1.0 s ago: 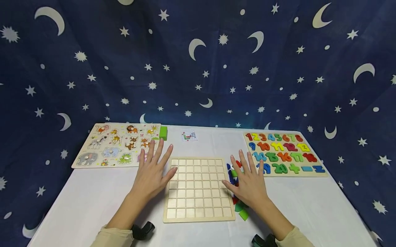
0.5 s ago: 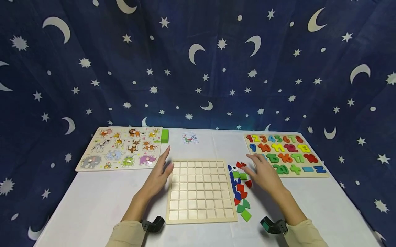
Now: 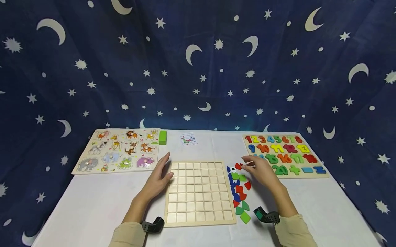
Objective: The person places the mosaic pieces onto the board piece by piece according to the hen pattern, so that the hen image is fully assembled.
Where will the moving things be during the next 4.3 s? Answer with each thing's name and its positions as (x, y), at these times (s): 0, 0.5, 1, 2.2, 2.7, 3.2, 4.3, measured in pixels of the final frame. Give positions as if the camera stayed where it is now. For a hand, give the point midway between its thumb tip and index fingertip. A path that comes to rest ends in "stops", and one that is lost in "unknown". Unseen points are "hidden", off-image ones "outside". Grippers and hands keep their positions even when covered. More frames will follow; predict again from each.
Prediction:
red triangle piece: (242, 165) (242, 165) (242, 165) (242, 165) (241, 165) (241, 164) (236, 156)
right hand: (244, 163) (243, 159) (243, 161) (242, 166) (242, 166) (242, 166) (234, 158)

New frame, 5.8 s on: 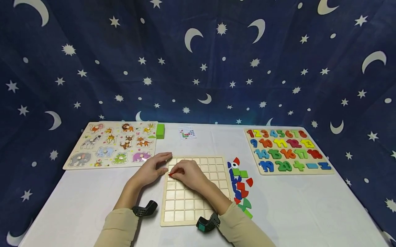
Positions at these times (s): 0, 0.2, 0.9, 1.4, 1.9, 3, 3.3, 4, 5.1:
red quarter-circle piece: (236, 161) (236, 161) (236, 161) (236, 161) (236, 161) (236, 161) (237, 160) (237, 156) (231, 146)
right hand: (171, 176) (171, 176) (173, 178) (174, 177) (176, 173) (239, 159) (238, 161) (236, 157) (229, 147)

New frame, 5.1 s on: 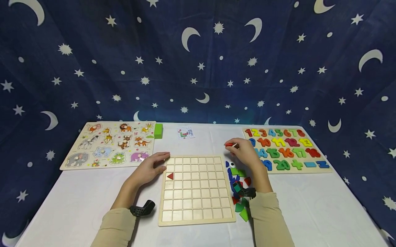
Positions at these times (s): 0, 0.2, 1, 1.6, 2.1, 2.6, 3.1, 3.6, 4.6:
red quarter-circle piece: (229, 145) (227, 143) (209, 152) (198, 155) (184, 163) (180, 166) stops
right hand: (227, 147) (224, 144) (208, 154) (196, 157) (184, 164) (181, 165) (179, 167) stops

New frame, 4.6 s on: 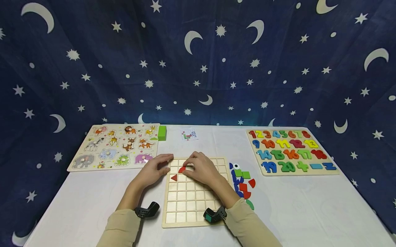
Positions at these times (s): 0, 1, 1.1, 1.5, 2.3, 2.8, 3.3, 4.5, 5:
white round eye piece: (236, 166) (236, 166) (236, 166) (236, 166) (235, 162) (234, 161) (234, 160) (229, 157) (216, 158)
right hand: (183, 170) (225, 156) (231, 158) (236, 166) (236, 163) (235, 163) (234, 162) (230, 158) (217, 159)

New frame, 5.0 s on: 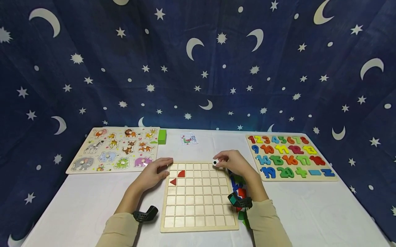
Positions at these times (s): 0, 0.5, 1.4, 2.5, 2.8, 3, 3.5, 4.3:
white round eye piece: (215, 162) (203, 167) (184, 178) (181, 181) stops
right hand: (216, 163) (204, 168) (184, 180) stops

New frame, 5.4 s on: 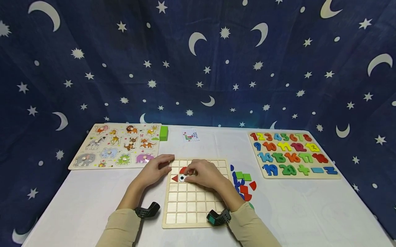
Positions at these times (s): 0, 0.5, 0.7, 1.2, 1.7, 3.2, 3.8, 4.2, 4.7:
green square piece: (247, 177) (247, 177) (247, 177) (247, 177) (247, 176) (245, 174) (213, 178) (193, 184) (183, 187)
right hand: (185, 179) (210, 167) (228, 170) (245, 177) (248, 178) (247, 176) (215, 180) (194, 186) (184, 188)

